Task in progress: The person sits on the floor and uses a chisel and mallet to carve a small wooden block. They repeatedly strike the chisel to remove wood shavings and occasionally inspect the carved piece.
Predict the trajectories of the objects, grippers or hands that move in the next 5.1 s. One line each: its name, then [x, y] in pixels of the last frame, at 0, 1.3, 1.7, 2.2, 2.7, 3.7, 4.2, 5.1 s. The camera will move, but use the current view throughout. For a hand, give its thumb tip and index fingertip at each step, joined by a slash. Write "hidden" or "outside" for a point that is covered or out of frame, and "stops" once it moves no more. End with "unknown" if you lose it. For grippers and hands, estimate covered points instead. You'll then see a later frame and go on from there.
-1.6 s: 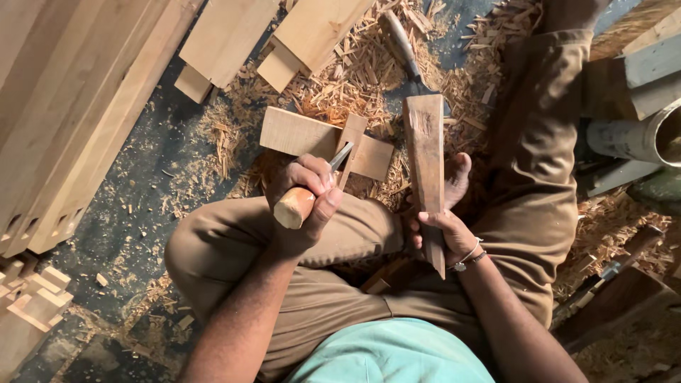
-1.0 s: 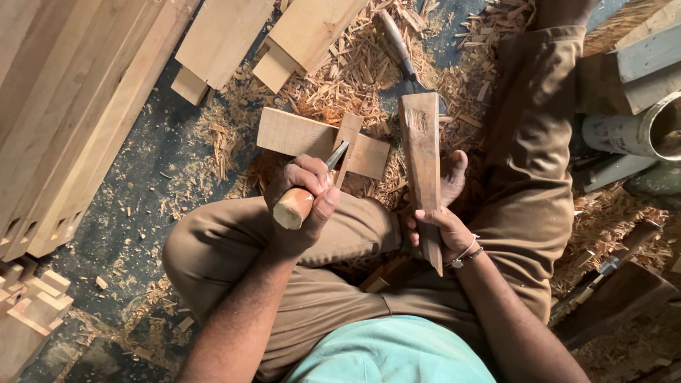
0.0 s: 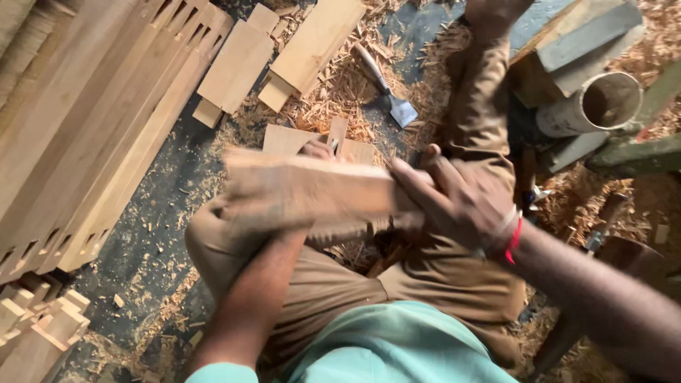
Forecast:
wooden-handled chisel: [331, 149] [348, 118] [352, 124] [356, 113] [347, 121] [342, 130] [328, 122] [345, 196]
wooden club mallet: [319, 194] [428, 71] [377, 100] [381, 83] [618, 81] [418, 165] [411, 167] [417, 177]
left hand: [329, 164]/[324, 164] [381, 121]/[365, 120] [381, 127]/[369, 116] [384, 119]/[368, 119] [378, 122]/[365, 118] [350, 149]/[337, 96] [336, 141]/[329, 95] [354, 218]/[358, 203]
right hand: [418, 196]/[401, 154] [468, 160]/[482, 133] [454, 158]/[460, 133] [449, 146]/[457, 116] [479, 165]/[615, 119] [416, 197]/[416, 187] [412, 200]/[411, 185] [420, 214]/[419, 192]

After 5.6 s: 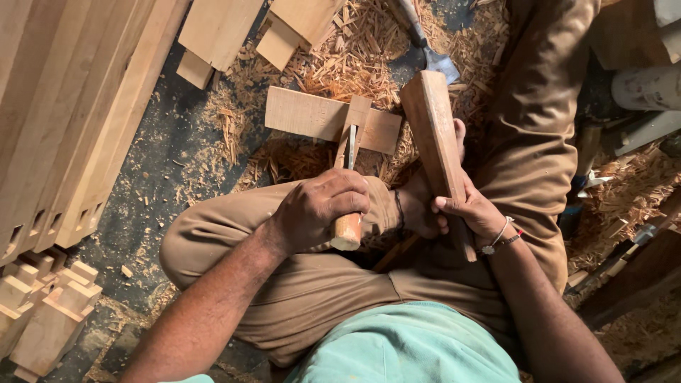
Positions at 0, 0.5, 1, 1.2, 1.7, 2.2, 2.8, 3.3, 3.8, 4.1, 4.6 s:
wooden-handled chisel: [348, 194] [348, 194] [349, 194] [349, 194] [350, 193] [351, 192] [368, 173] [391, 96] [383, 88] [387, 88] [393, 86]
wooden club mallet: [438, 156] [438, 157] [438, 157] [437, 157] [438, 156] [439, 156] [522, 114] [564, 149] [557, 126] [408, 116] [468, 120]
left hand: [357, 218]/[361, 208] [359, 216]/[360, 208] [359, 214]/[362, 208] [360, 214]/[362, 208] [360, 215]/[363, 207] [361, 214]/[364, 205] [381, 169]/[385, 165] [401, 103]/[396, 95] [395, 103]/[390, 95] [405, 107]/[402, 104] [402, 92]/[398, 86]

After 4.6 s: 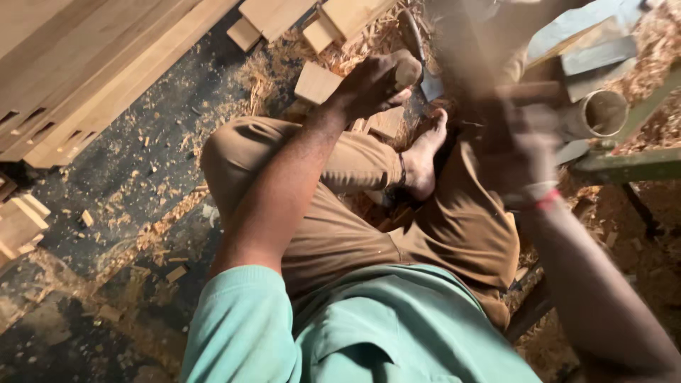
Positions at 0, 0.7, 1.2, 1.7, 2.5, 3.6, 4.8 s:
wooden-handled chisel: [403, 74] [405, 84] [411, 80] [409, 81] [348, 60] [358, 86] [356, 85]
wooden club mallet: [477, 64] [447, 68] [518, 70] [627, 135] [613, 97] [364, 45] [486, 28]
left hand: [410, 78]/[406, 77] [417, 80]/[414, 77] [416, 76]/[410, 85] [418, 87]/[411, 81] [370, 62]/[361, 56] [381, 90]/[374, 77] [383, 94]/[373, 87]
right hand: [478, 139]/[500, 89] [479, 146]/[506, 103] [492, 141]/[533, 88] [549, 131]/[671, 68] [543, 167]/[652, 117] [451, 115]/[439, 42] [482, 101]/[563, 15]

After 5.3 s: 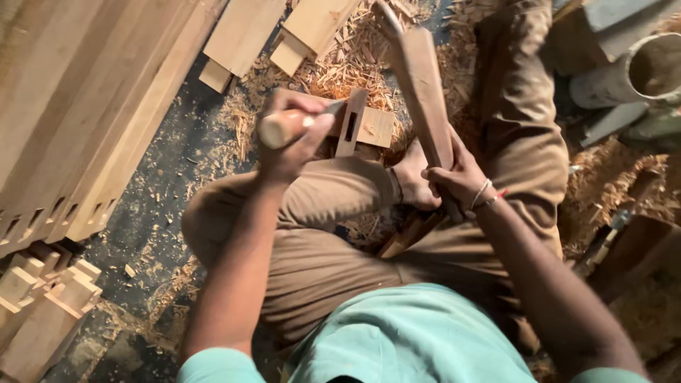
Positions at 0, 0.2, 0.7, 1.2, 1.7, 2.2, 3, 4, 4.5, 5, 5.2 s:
wooden-handled chisel: [298, 122] [301, 141] [302, 143] [303, 141] [311, 144] [270, 137] [275, 129] [287, 121] [277, 126] hidden hidden
wooden club mallet: [428, 112] [435, 126] [429, 134] [429, 133] [341, 38] [264, 37] [273, 45] [204, 43] [205, 54] [198, 69] [157, 97]
left hand: [330, 122]/[315, 115] [322, 138]/[302, 129] [321, 144]/[305, 136] [320, 142]/[304, 134] [335, 143]/[318, 137] [308, 133]/[303, 130] [311, 126]/[308, 121] [316, 120]/[309, 128] [315, 121]/[314, 118] [309, 127]/[306, 118] [313, 130]/[307, 117]
right hand: [427, 172]/[439, 121] [430, 174]/[441, 133] [432, 187]/[441, 144] [431, 188]/[441, 144] [444, 150]/[465, 51] [428, 172]/[434, 48] [426, 178]/[429, 42] [392, 130]/[345, 4] [396, 145]/[351, 32] [386, 150]/[329, 59] [365, 153]/[310, 107]

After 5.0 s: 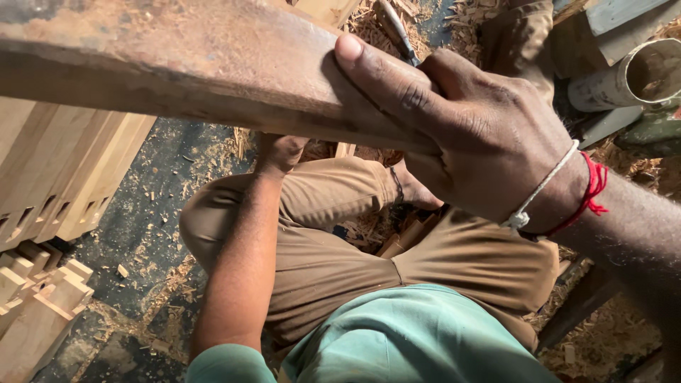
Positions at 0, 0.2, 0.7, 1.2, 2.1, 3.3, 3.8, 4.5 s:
wooden-handled chisel: hidden hidden hidden hidden [348, 94] [354, 41] [343, 77] hidden
wooden club mallet: [213, 69] [168, 97] [155, 117] [162, 107] [336, 52] [598, 82] [631, 94] [399, 90]
left hand: [310, 126]/[307, 116] [313, 128]/[307, 115] [316, 122]/[309, 107] [325, 125]/[317, 108] [371, 100]/[360, 83] [390, 56]/[370, 54] [376, 91]/[361, 89] [383, 110]/[377, 108]
right hand: [396, 152]/[348, 62] [374, 154]/[323, 109] [389, 143]/[311, 117] [412, 151]/[333, 106] [462, 148]/[448, 82] [535, 197]/[624, 126] [530, 199]/[634, 145] [467, 161]/[468, 116]

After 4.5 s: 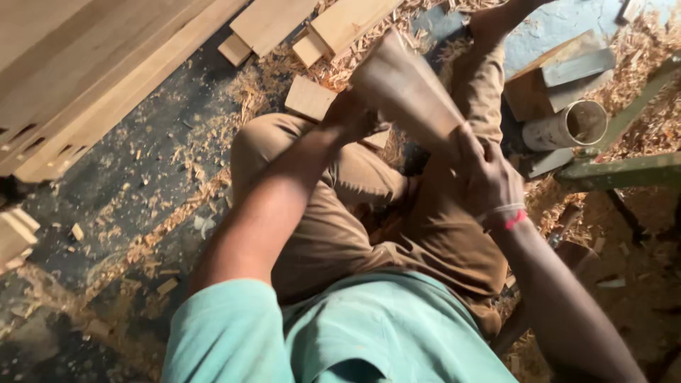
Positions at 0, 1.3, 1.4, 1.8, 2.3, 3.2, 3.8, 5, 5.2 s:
wooden-handled chisel: hidden [387, 90] [389, 87] [389, 87] [388, 98] [352, 76] [362, 84] [322, 50] [276, 38]
wooden club mallet: [413, 96] [432, 72] [480, 35] [422, 71] [476, 123] [509, 63] [515, 21] [445, 109] [422, 116]
left hand: [389, 117]/[383, 114] [401, 90]/[394, 99] [399, 84]/[391, 99] [400, 94]/[386, 97] [404, 112]/[396, 96] [377, 88]/[370, 81] [382, 99]/[375, 88] [343, 39]/[342, 47] [298, 21]/[288, 30]
right hand: [459, 164]/[467, 125] [459, 150]/[480, 105] [484, 145]/[516, 95] [474, 131]/[499, 76] [462, 183]/[477, 146] [478, 159]/[522, 97] [488, 88]/[512, 10] [424, 168]/[438, 139] [408, 164]/[417, 141]

